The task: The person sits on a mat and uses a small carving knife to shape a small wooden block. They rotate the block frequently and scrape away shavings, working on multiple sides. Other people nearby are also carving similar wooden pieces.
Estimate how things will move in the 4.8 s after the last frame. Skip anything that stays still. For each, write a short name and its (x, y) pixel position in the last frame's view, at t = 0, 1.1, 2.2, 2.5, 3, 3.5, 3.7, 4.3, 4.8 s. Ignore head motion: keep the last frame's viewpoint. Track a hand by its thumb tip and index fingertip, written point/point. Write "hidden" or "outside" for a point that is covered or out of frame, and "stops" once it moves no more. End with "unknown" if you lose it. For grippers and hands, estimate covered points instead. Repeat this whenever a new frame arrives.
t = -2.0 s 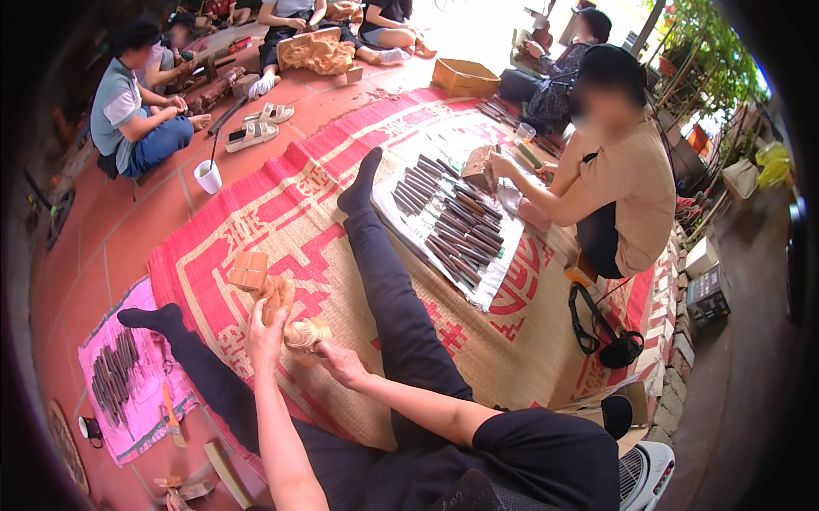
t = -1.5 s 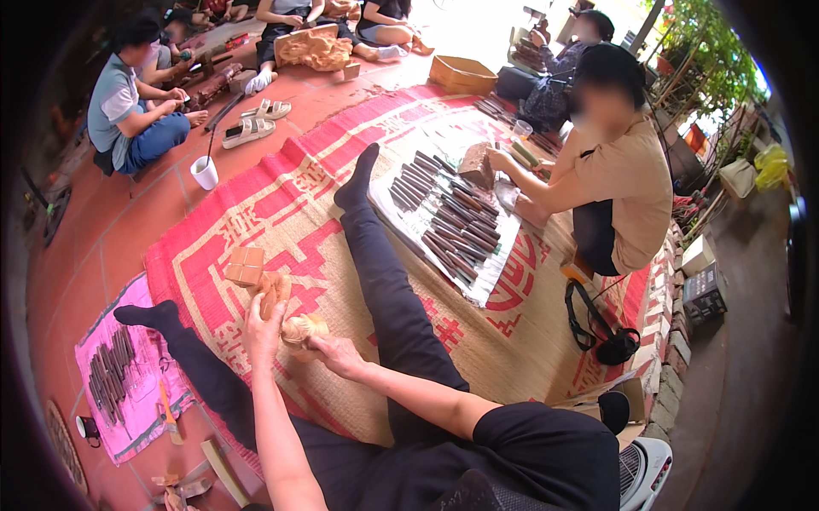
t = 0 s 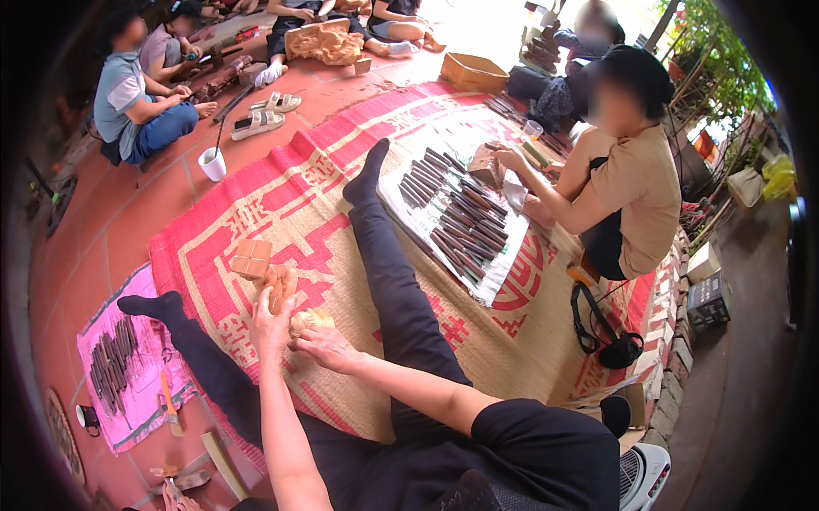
right hand: (308, 350)/(300, 346) (312, 355)/(311, 353) (315, 353)/(310, 350) (310, 351)/(297, 348) (311, 353)/(298, 350) (315, 354)/(302, 351) (306, 351)/(292, 346) (304, 348)/(306, 338) (306, 339)/(317, 317)

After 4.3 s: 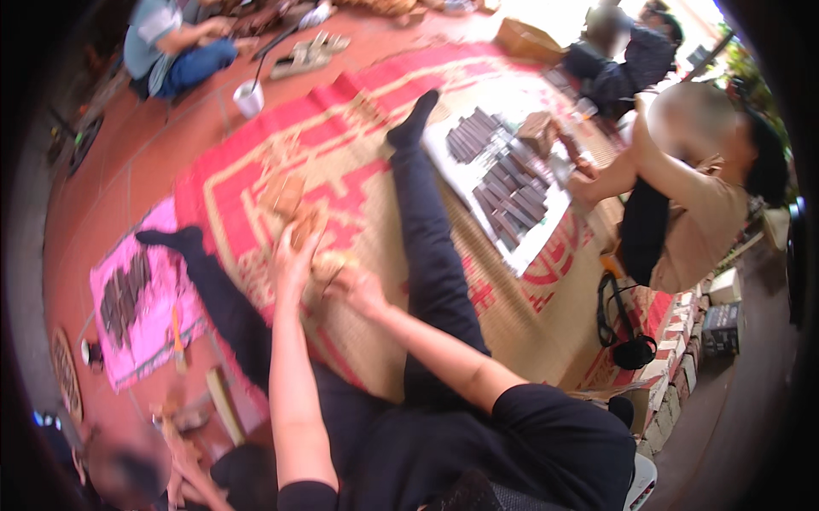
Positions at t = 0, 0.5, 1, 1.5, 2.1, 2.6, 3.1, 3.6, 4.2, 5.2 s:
small dark carving knife: hidden (343, 277) (350, 276) (343, 274) (330, 268) (348, 264) (345, 263) (331, 262) (338, 267) (326, 271)
right hand: (328, 291)/(331, 281) (331, 282)/(346, 260) (351, 271)/(354, 270) (343, 277)/(348, 272) (329, 273)/(339, 269) (343, 272)/(354, 267) (339, 270)/(348, 265) (331, 268)/(343, 263) (332, 274)/(341, 268) (328, 274)/(339, 268)

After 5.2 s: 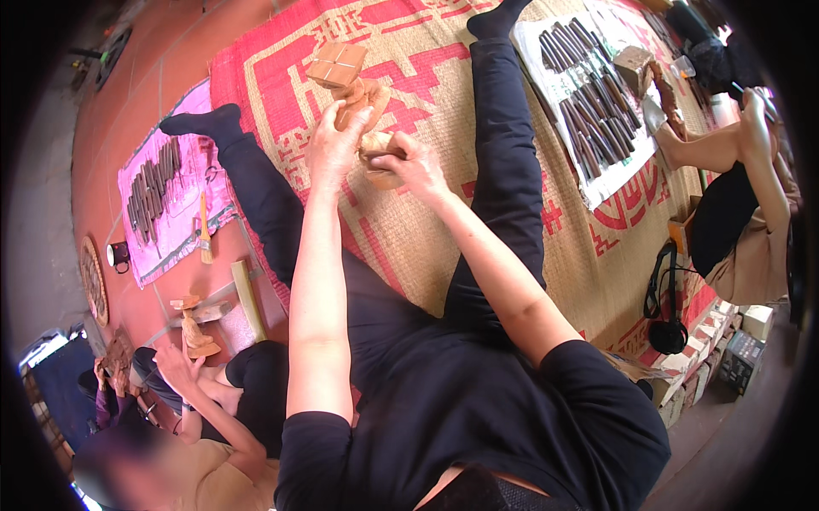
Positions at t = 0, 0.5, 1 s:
small dark carving knife: (380, 155) (383, 149) (396, 145)

